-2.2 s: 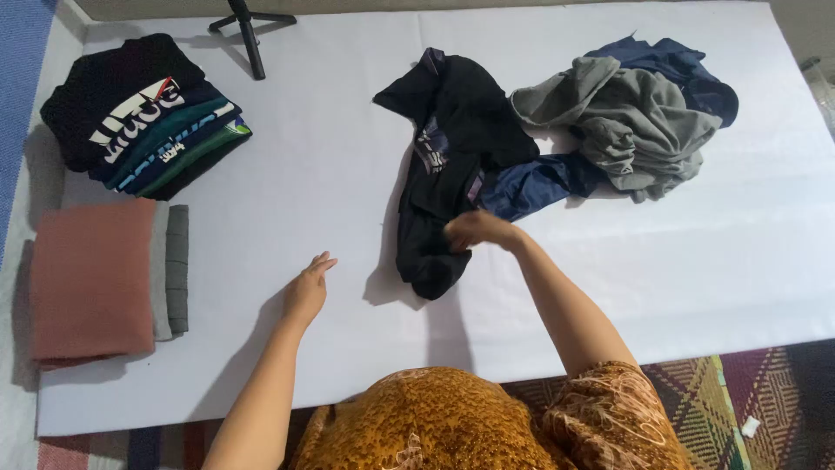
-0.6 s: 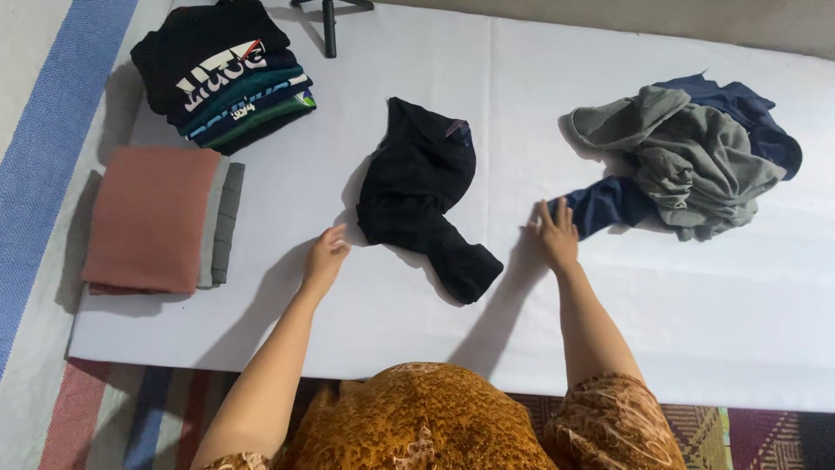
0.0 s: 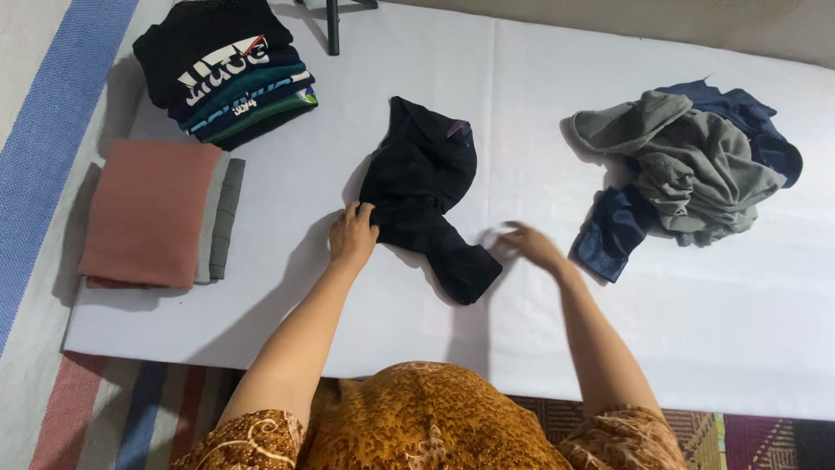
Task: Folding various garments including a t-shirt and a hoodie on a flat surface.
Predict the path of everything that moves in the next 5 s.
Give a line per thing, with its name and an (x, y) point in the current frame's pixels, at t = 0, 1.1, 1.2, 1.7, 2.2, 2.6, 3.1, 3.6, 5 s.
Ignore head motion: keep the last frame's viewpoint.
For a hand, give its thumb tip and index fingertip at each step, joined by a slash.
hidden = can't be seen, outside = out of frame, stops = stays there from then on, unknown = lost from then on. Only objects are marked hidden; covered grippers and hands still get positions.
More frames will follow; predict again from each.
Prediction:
black t-shirt with purple print: (420, 192) (416, 216) (416, 216) (409, 220) (410, 209) (431, 149) (449, 130) (463, 22) (436, 177)
left hand: (373, 228)/(368, 205) (290, 235)/(282, 242) (296, 249)/(283, 258) (291, 243)/(285, 246) (236, 212)/(248, 214) (204, 121)/(228, 103) (152, 86)/(175, 72) (194, 14)/(211, 37) (299, 310)/(292, 304)
right hand: (502, 238)/(506, 224) (558, 227)/(557, 233) (547, 238)/(546, 239) (517, 244)/(511, 224) (567, 218)/(568, 224) (689, 154)/(675, 133) (781, 145)/(805, 94) (783, 54)/(768, 42) (582, 277)/(581, 270)

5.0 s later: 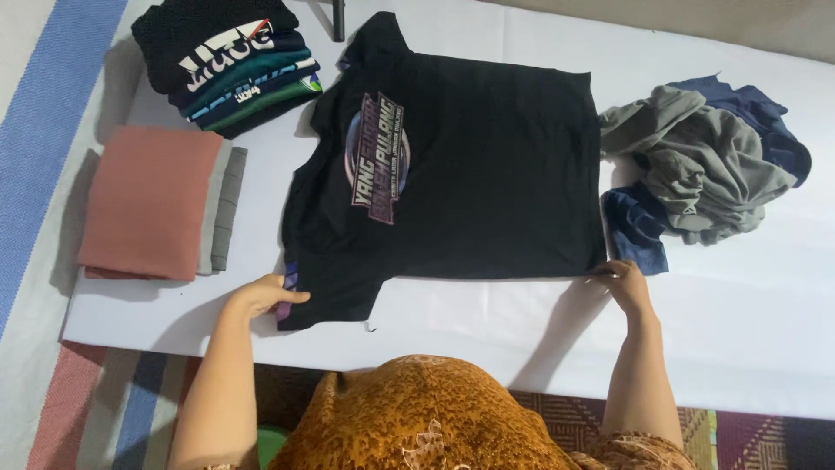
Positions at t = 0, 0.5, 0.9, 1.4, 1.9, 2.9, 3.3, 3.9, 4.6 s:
black t-shirt with purple print: (450, 170) (451, 184) (456, 163) (456, 163) (457, 163) (452, 163) (453, 164) (447, 190) (452, 191)
left hand: (309, 299)/(302, 293) (285, 289)/(274, 288) (304, 192)/(304, 196) (285, 200)/(280, 191) (305, 206)/(299, 211) (300, 239)/(293, 233) (287, 236)/(281, 227) (266, 247)/(263, 247) (326, 200)/(322, 165)
right hand: (595, 277)/(594, 269) (615, 277)/(612, 269) (603, 224)/(613, 232) (615, 237)/(613, 238) (603, 244)/(604, 244) (608, 242)/(605, 247) (606, 241)/(610, 244) (605, 263)/(607, 266) (599, 248)/(606, 242)

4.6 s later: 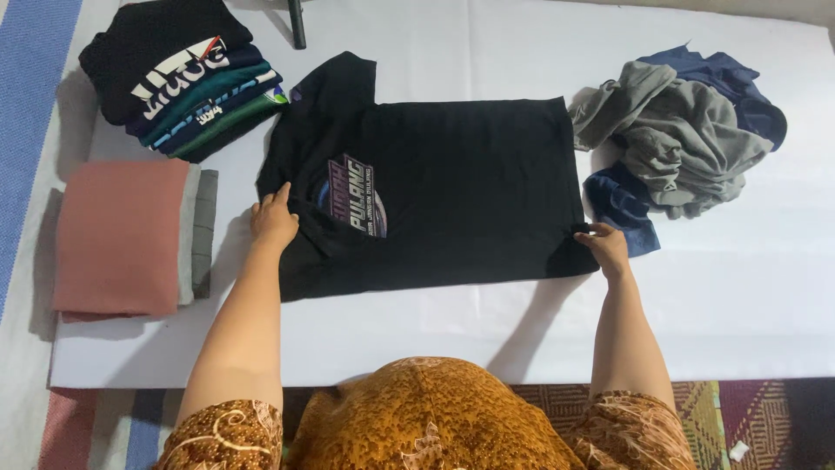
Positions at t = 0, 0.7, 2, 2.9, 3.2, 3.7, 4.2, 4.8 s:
left hand: (295, 216)/(287, 181) (273, 205)/(276, 198) (260, 269)/(254, 244) (309, 253)/(298, 225) (337, 254)/(327, 226) (305, 259)/(293, 230) stops
right hand: (576, 235)/(582, 229) (599, 220)/(595, 220) (603, 225)/(602, 215) (530, 234)/(542, 206) (502, 232)/(516, 203) (489, 228)/(494, 203) (368, 223)/(359, 210) (374, 172)/(374, 166)

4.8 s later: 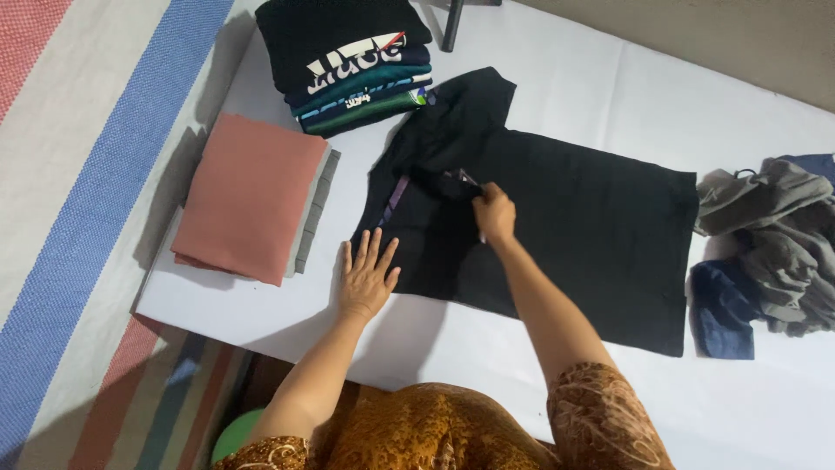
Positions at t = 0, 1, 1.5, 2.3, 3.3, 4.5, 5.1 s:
left hand: (397, 269)/(395, 238) (399, 268)/(396, 239) (399, 269)/(396, 240) (393, 268)/(384, 242) (402, 269)/(405, 240) (436, 285)/(444, 251) (354, 232)/(342, 206)
right hand: (480, 197)/(481, 190) (427, 179)/(438, 164) (443, 190)/(443, 178) (477, 208)/(489, 208) (491, 223)/(494, 208) (506, 248)/(486, 217) (662, 297)/(695, 283)

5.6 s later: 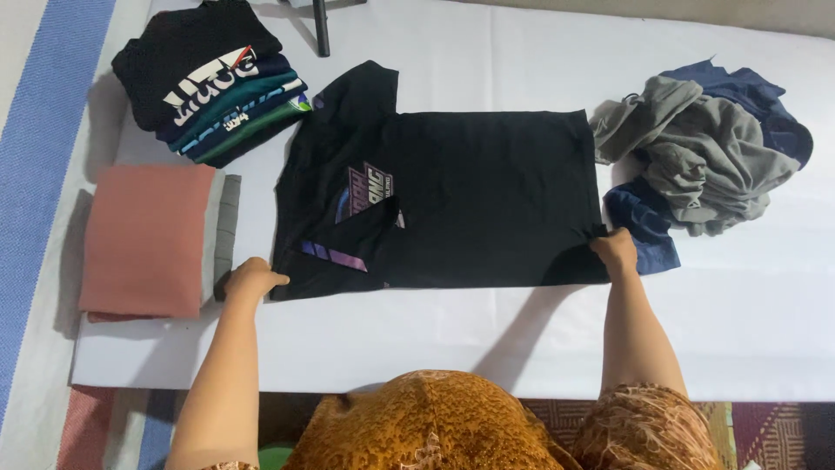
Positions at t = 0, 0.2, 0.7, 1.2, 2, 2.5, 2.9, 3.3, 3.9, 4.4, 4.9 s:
black t-shirt with purple print: (438, 200) (438, 208) (440, 226) (444, 235) (437, 230) (444, 248) (442, 250) (441, 249) (457, 252) stops
left hand: (285, 283)/(268, 283) (279, 296)/(262, 296) (249, 266)/(245, 270) (306, 162)/(300, 153) (297, 141)/(294, 140) (290, 232)/(287, 224) (293, 240)/(290, 232) (306, 238)/(305, 230) (332, 222)/(327, 222) (334, 252)/(327, 250) (306, 225)/(304, 227)
right hand: (598, 243)/(613, 236) (597, 255)/(605, 245) (628, 240)/(631, 242) (569, 159)/(567, 150) (580, 149)/(578, 144) (600, 217)/(602, 209) (605, 228)/(597, 226) (574, 217)/(575, 217) (403, 213)/(410, 196) (411, 231)/(422, 225) (427, 224)/(427, 213)

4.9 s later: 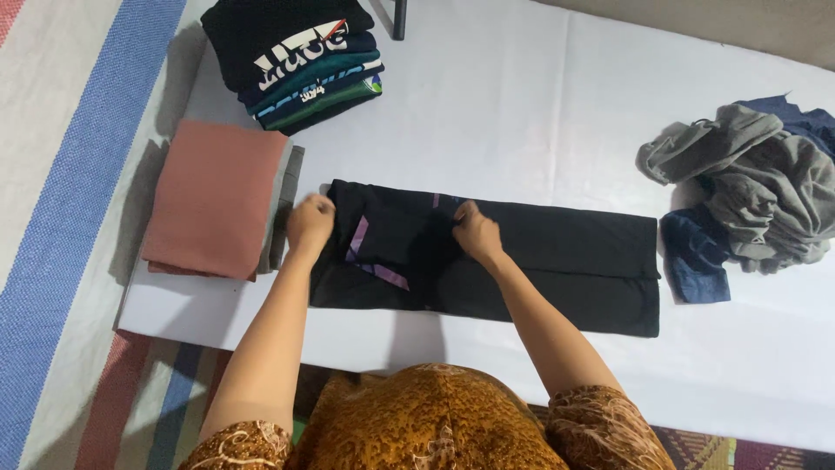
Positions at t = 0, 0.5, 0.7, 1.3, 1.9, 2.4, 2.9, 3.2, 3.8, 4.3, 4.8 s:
black t-shirt with purple print: (487, 258) (481, 254) (482, 256) (480, 256) (486, 252) (481, 252) (482, 252) (482, 253) (482, 253) (469, 249) (471, 247)
left hand: (335, 209)/(332, 211) (342, 179)/(327, 168) (336, 175)/(323, 168) (327, 187)/(321, 169) (448, 224)/(452, 222) (464, 248)/(469, 250) (468, 256)/(471, 251) (482, 265)/(488, 232) (478, 268)/(484, 236) (462, 259)/(465, 222) (425, 255)/(419, 224)
right hand: (459, 226)/(460, 214) (479, 228)/(490, 200) (480, 229)/(491, 202) (493, 235)/(508, 205) (609, 254)/(611, 237) (645, 268)/(648, 262) (647, 277)/(646, 273) (542, 240)/(554, 215) (598, 236)/(623, 214) (616, 257)/(646, 260) (615, 254)/(619, 252)

